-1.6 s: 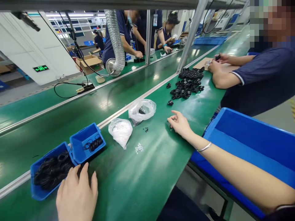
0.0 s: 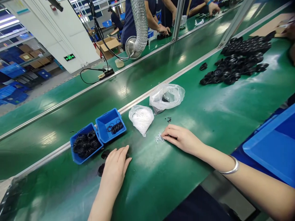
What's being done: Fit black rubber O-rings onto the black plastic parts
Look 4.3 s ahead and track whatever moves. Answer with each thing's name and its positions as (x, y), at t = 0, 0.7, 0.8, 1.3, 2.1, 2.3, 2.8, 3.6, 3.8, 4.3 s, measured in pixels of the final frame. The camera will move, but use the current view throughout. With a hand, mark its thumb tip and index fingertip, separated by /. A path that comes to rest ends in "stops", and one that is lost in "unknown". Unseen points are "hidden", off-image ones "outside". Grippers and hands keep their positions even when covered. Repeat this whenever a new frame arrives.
tiny white plastic insert: hidden hidden hidden (165, 137) (168, 136) hidden hidden hidden hidden (177, 144)
left hand: (129, 159)/(129, 147) (142, 168)/(143, 158) (143, 168)/(144, 159) (145, 169)/(144, 157) (145, 169)/(144, 156) (142, 166)/(144, 158) (131, 156)/(140, 159) (130, 156)/(141, 156) (131, 156)/(141, 155) (134, 158)/(143, 156)
right hand: (165, 137)/(163, 138) (168, 137)/(168, 139) (168, 137)/(167, 139) (168, 138)/(167, 139) (172, 139)/(173, 141) (173, 144)/(176, 147) (175, 142)/(177, 143) (180, 145)/(181, 146) (182, 147)/(182, 146) (181, 147)/(180, 145)

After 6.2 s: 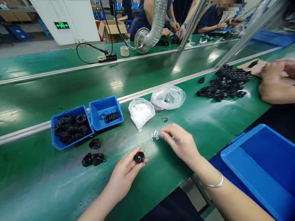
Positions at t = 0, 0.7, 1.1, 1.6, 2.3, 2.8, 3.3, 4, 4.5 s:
left hand: (143, 163)/(142, 148) (144, 162)/(142, 147) (144, 165)/(142, 148) (143, 164)/(142, 149) (142, 164)/(142, 148) (142, 164)/(142, 148) (143, 167)/(142, 146) (106, 147)/(100, 136) (106, 149)/(106, 139)
right hand: (163, 135)/(160, 136) (169, 123)/(169, 125) (144, 156)/(143, 158) (145, 161)/(138, 158) (148, 166)/(137, 157) (150, 166)/(139, 156) (148, 166)/(139, 152) (199, 110)/(205, 105) (170, 130)/(168, 130)

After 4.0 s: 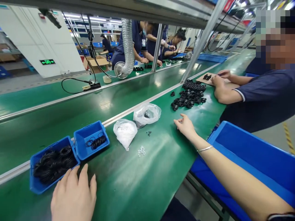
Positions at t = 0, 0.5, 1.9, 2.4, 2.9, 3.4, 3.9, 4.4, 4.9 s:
round black plastic part: hidden hidden (122, 186) (120, 181) (121, 183) (126, 184) (126, 184) (127, 183) (127, 181)
tiny white plastic insert: hidden hidden hidden (141, 159) (135, 171) (128, 185) (128, 183) (127, 182) (127, 181)
left hand: (92, 177)/(86, 165) (93, 179)/(93, 167) (119, 174)/(127, 177) (115, 173)/(125, 172) (120, 178)/(125, 172) (131, 190)/(131, 173) (130, 189)/(130, 169) (126, 190)/(129, 167) (131, 186)/(130, 169)
right hand: (174, 120)/(177, 115) (153, 143)/(151, 143) (146, 151)/(146, 151) (145, 159)/(144, 162) (140, 170)/(139, 175) (135, 183)/(130, 187) (132, 181)/(130, 185) (130, 180)/(132, 187) (150, 141)/(149, 142)

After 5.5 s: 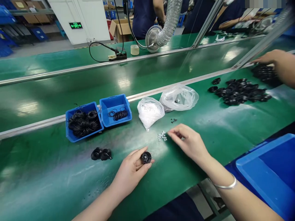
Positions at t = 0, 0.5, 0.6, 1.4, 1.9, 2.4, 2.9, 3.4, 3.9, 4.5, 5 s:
round black plastic part: (146, 158) (145, 157) (145, 157) (146, 158) (146, 157) (146, 157) (146, 157) (147, 159) (140, 151) (142, 153) (145, 156)
left hand: (150, 164)/(149, 148) (149, 165)/(149, 148) (149, 165)/(149, 148) (147, 165)/(149, 148) (146, 165)/(148, 148) (145, 165)/(148, 147) (146, 164)/(148, 147) (147, 166)/(150, 148) (140, 149)/(145, 147) (137, 148)/(150, 153) (140, 149)/(151, 160)
right hand: (170, 135)/(170, 137) (149, 158)/(147, 158) (150, 160)/(146, 159) (157, 168)/(145, 157) (156, 169)/(144, 158) (157, 171)/(143, 158) (156, 168)/(144, 157) (157, 169)/(146, 157) (164, 150)/(158, 141) (156, 164)/(151, 147) (148, 162)/(144, 153)

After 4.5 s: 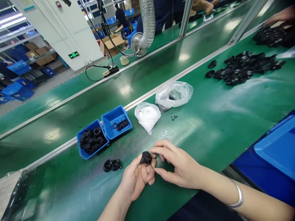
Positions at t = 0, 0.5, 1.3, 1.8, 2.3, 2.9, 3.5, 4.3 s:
round black plastic part: (146, 158) (149, 162) (146, 168) (146, 168) (145, 168) (146, 169) (147, 164) (148, 158)
left hand: (142, 155)/(154, 157) (145, 155)/(157, 164) (144, 158)/(156, 168) (139, 159)/(155, 165) (137, 159)/(154, 170) (138, 159)/(156, 168) (140, 160)/(148, 166) (144, 159)/(149, 161)
right hand: (160, 168)/(151, 152) (152, 167)/(147, 158) (152, 175)/(146, 163) (149, 173)/(148, 164) (147, 176)/(143, 163) (148, 176)/(144, 166) (148, 170)/(145, 159) (151, 164)/(149, 156)

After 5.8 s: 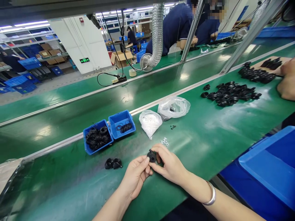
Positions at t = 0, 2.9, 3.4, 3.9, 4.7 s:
round black plastic part: (152, 157) (211, 100) hidden hidden hidden
round black plastic part: (117, 163) (117, 163) (117, 163) (117, 163) (133, 165)
right hand: (152, 162)/(151, 153) (213, 95)/(212, 95) (206, 102)/(203, 99) (205, 105)/(201, 103) (173, 136)/(173, 138)

